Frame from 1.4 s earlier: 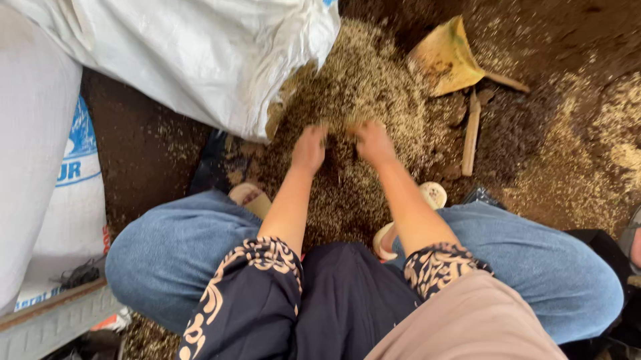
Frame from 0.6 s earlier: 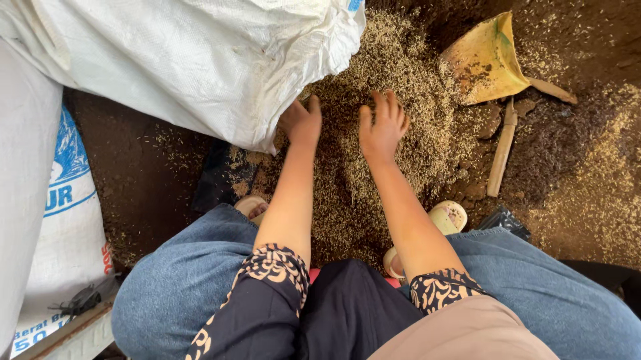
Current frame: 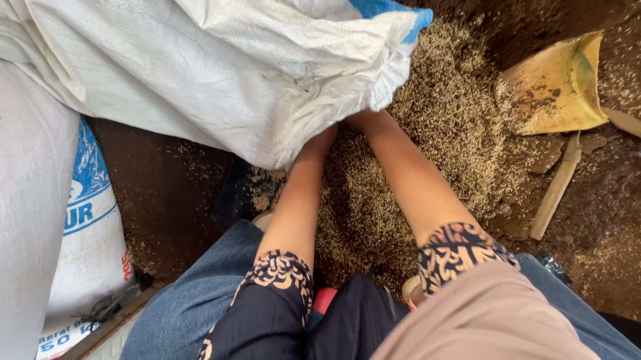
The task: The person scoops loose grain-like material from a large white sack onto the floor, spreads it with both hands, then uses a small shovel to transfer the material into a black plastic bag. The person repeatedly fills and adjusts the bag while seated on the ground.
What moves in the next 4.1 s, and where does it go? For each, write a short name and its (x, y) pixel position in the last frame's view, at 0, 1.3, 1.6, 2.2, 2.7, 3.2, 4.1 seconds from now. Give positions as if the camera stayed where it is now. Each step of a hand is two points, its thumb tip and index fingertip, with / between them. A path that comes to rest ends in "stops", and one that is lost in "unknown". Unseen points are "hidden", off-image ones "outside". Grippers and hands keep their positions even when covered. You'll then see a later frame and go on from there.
black plastic bag: (240, 192) (240, 192) (240, 192) (240, 192) (240, 192) (248, 180) (367, 169)
left hand: (340, 102)/(322, 88) (403, 204)/(410, 178) (386, 177)/(387, 150) (381, 203)/(376, 173) (262, 184)/(223, 173) (237, 178)/(232, 171) (347, 164)/(337, 148)
right hand: (330, 93)/(327, 73) (420, 176)/(419, 162) (425, 164)/(420, 139) (413, 173)/(438, 158) (390, 167)/(390, 151) (387, 160)/(383, 150) (419, 159)/(410, 150)

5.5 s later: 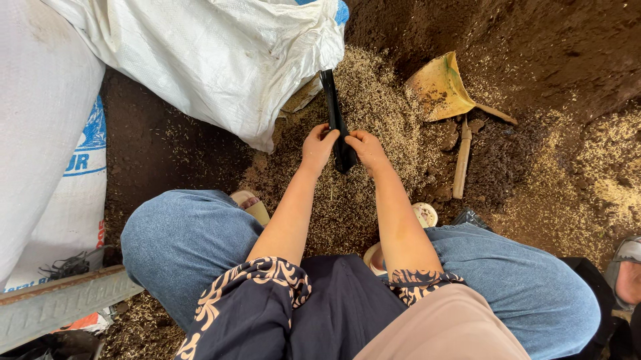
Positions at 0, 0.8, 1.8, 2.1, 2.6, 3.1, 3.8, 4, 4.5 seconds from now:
black plastic bag: (337, 122) (378, 95) (402, 115) (376, 116) (361, 131) (359, 127) (366, 116) (357, 109) (358, 99)
black plastic bag: (335, 122) (358, 132) (202, 127) (208, 138) (221, 151) stops
left hand: (336, 130)/(334, 125) (341, 123)/(338, 129) (205, 149)/(198, 144) (235, 147)/(219, 150) (311, 105)/(327, 104) (346, 108)/(349, 109) (367, 113)/(360, 110) (355, 102)/(355, 104) (334, 99)/(335, 103)
right hand: (346, 138)/(344, 140) (396, 101)/(398, 109) (421, 96)/(419, 104) (384, 95)/(381, 94) (381, 119)/(376, 116) (404, 96)/(407, 99) (369, 101)/(366, 100) (365, 105)/(364, 104) (382, 102)/(381, 99)

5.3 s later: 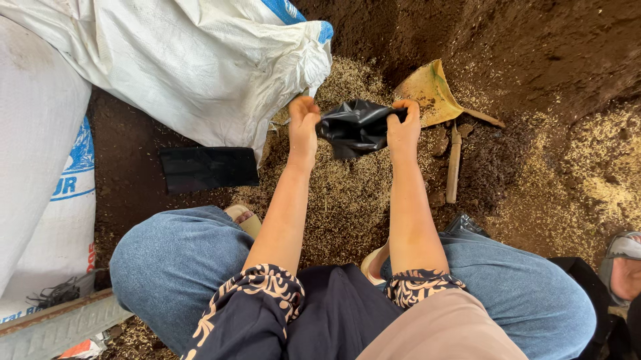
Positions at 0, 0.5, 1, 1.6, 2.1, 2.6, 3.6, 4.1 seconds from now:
black plastic bag: (356, 128) (344, 136) (359, 154) (352, 153) (345, 145) (340, 147) (344, 147) (350, 151)
left hand: (318, 112)/(313, 93) (321, 113)/(320, 105) (328, 142)/(326, 138) (333, 149)/(328, 145) (309, 152)/(313, 134) (304, 145)/(307, 130) (307, 145)/(308, 134) (323, 150)/(323, 138)
right hand: (391, 117)/(395, 106) (361, 136)/(380, 111) (381, 123)/(377, 116) (382, 142)/(380, 136) (380, 143)/(379, 127) (373, 149)/(376, 117) (344, 165)/(349, 152) (337, 158)/(334, 147)

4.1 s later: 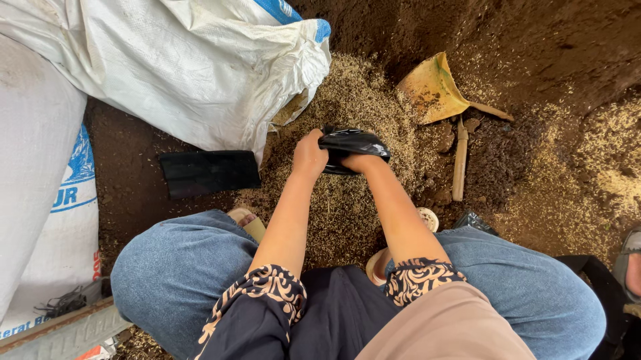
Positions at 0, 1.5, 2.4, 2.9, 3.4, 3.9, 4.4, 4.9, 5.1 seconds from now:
yellow plastic scoop: (434, 91) (434, 91) (434, 91) (423, 105) (414, 144) (396, 167) (400, 165) (398, 172) (404, 157)
black plastic bag: (351, 149) (340, 142) (343, 111) (336, 120) (336, 120) (336, 120) (336, 120) (324, 116) (320, 115)
left hand: (322, 149)/(323, 136) (311, 130)/(312, 125) (286, 113)/(309, 117) (275, 156)/(283, 154) (323, 175)/(297, 180) (336, 166)/(310, 176) (383, 167)/(371, 151) (313, 133)/(291, 127) (302, 126)/(275, 137)
right hand: (338, 156)/(335, 145) (350, 149)/(337, 131) (448, 106)/(468, 99) (437, 122)/(448, 98) (433, 165)/(444, 134) (404, 177)/(418, 156) (396, 168)/(405, 171) (410, 171)/(409, 179) (420, 156)/(415, 160)

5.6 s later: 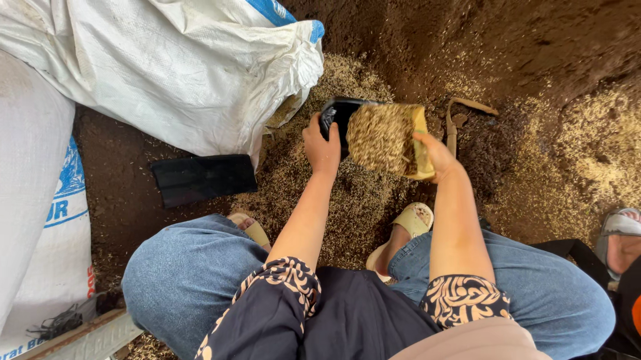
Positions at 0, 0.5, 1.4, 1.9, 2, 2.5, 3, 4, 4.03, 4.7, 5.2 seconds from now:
yellow plastic scoop: (393, 140) (391, 131) (426, 79) (425, 90) (425, 90) (425, 90) (425, 90) (425, 99) (427, 101) (399, 134) (392, 185)
left hand: (334, 125)/(318, 114) (352, 155)/(351, 143) (324, 128)/(313, 126) (314, 124)/(313, 125) (310, 120)/(309, 120) (314, 123)/(308, 117) (309, 121)/(310, 121) (300, 155)/(289, 151) (300, 155)/(289, 152) (299, 176)/(275, 181) (315, 184)/(296, 200)
right hand: (415, 133)/(415, 138) (388, 124)/(414, 131) (411, 85)/(470, 56) (367, 131)/(369, 134) (376, 124)/(376, 125) (372, 125)/(381, 117) (371, 122)/(375, 126) (424, 119)/(444, 121) (425, 120)/(443, 121) (399, 142)/(430, 110) (401, 193)/(424, 167)

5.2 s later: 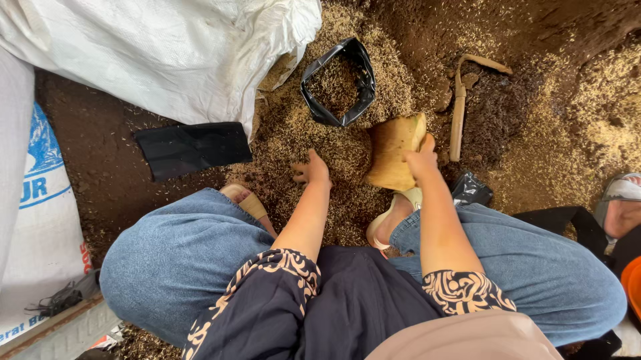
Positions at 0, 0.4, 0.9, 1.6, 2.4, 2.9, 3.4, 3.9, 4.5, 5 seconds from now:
yellow plastic scoop: (396, 152) (390, 153) (415, 130) (379, 65) (419, 84) (431, 85) stops
black plastic bag: (339, 83) (339, 83) (339, 83) (340, 74) (340, 78) (348, 72) (365, 76) (378, 89) (384, 89) (376, 89)
left hand: (310, 149)/(290, 166) (354, 131)/(329, 129) (377, 136)/(389, 123) (324, 98)/(311, 89) (320, 81)/(303, 75) (314, 74)/(311, 69) (329, 79)/(331, 74) (334, 91)/(336, 85) (328, 112)/(331, 111) (336, 93)/(334, 87)
right hand: (405, 160)/(431, 133) (389, 160)/(409, 151) (420, 136)/(422, 132) (377, 54)/(417, 53) (417, 69)/(464, 57) (386, 68)/(390, 69) (355, 95)/(349, 96) (378, 120)/(370, 98) (372, 85)/(387, 76) (377, 91)/(384, 99)

